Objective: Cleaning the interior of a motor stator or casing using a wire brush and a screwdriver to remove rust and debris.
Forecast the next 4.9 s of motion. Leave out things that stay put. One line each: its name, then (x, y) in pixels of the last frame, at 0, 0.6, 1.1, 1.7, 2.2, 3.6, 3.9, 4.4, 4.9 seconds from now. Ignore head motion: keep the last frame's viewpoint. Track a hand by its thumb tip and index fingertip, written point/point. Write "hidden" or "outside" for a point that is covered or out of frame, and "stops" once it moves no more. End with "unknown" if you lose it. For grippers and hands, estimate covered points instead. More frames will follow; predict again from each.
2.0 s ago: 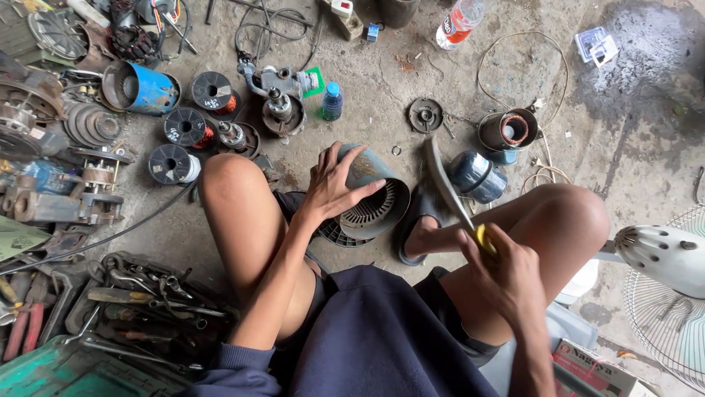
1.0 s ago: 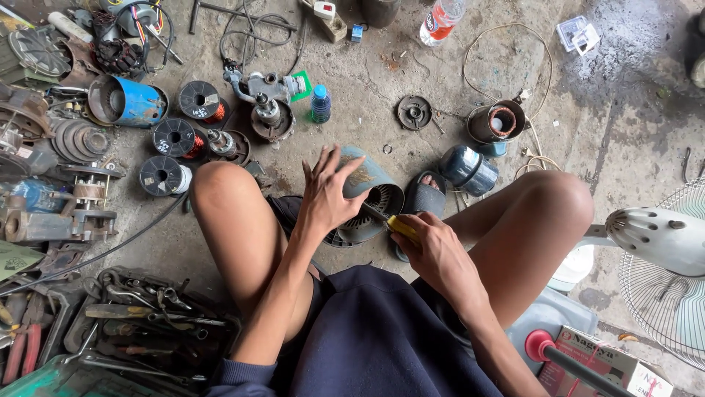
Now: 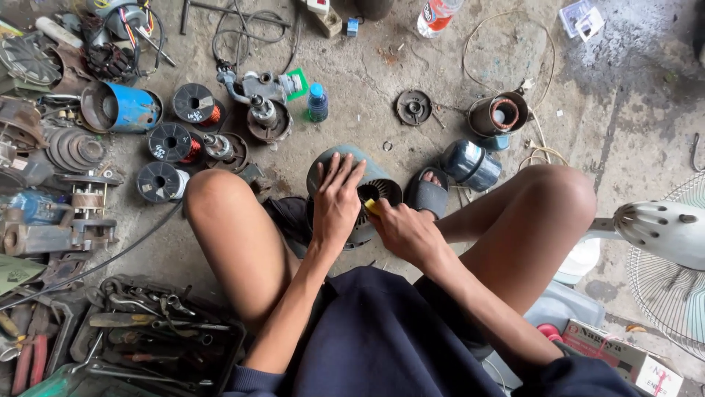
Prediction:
yellow-handled wire brush: (370, 205) (380, 219) (377, 216) (375, 210) (375, 215) (362, 199) (384, 220) (379, 213) (374, 209)
right hand: (375, 220)/(383, 211) (402, 246)/(397, 227) (379, 233)/(396, 226) (381, 227)/(393, 220) (376, 237)/(393, 225) (373, 221)/(377, 206) (396, 237)/(406, 226) (394, 233)/(396, 213) (378, 228)/(388, 218)

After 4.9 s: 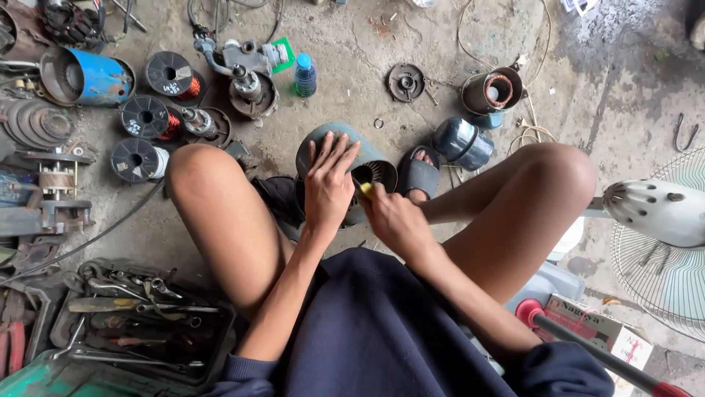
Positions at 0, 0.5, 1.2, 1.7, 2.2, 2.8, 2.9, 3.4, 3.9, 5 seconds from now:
yellow-handled wire brush: (365, 189) (359, 183) (386, 200) (383, 199) (382, 197) (370, 192) (353, 181) (352, 180) (353, 180) (362, 183)
right hand: (369, 208)/(379, 198) (359, 200)/(372, 194) (403, 221)/(408, 210) (395, 217)/(407, 212) (388, 212)/(402, 205) (375, 206)/(385, 194) (365, 199)/(370, 185) (362, 197)/(367, 187) (359, 196)/(370, 186) (369, 200)/(378, 190)

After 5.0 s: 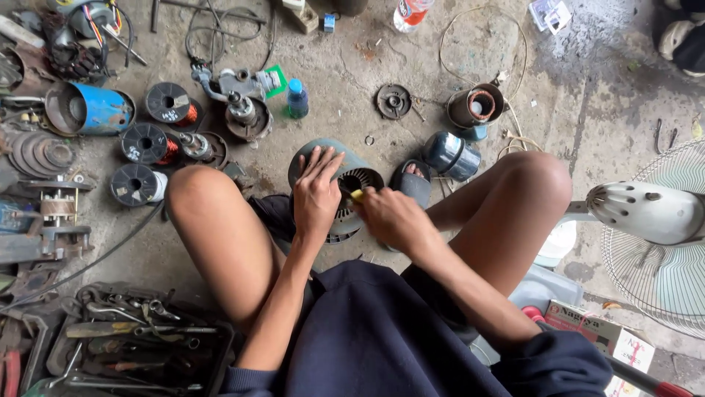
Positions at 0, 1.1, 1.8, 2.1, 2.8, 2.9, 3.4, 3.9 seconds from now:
yellow-handled wire brush: (356, 195) (362, 199) (347, 192) (358, 197) (347, 195) (363, 202) (372, 209) (373, 214)
right hand: (363, 211)/(371, 201) (368, 211)/(377, 202) (359, 211)/(362, 188) (360, 210)/(375, 202) (364, 212)/(364, 190) (373, 215)/(385, 204) (392, 223)/(394, 216) (383, 227)/(397, 219)

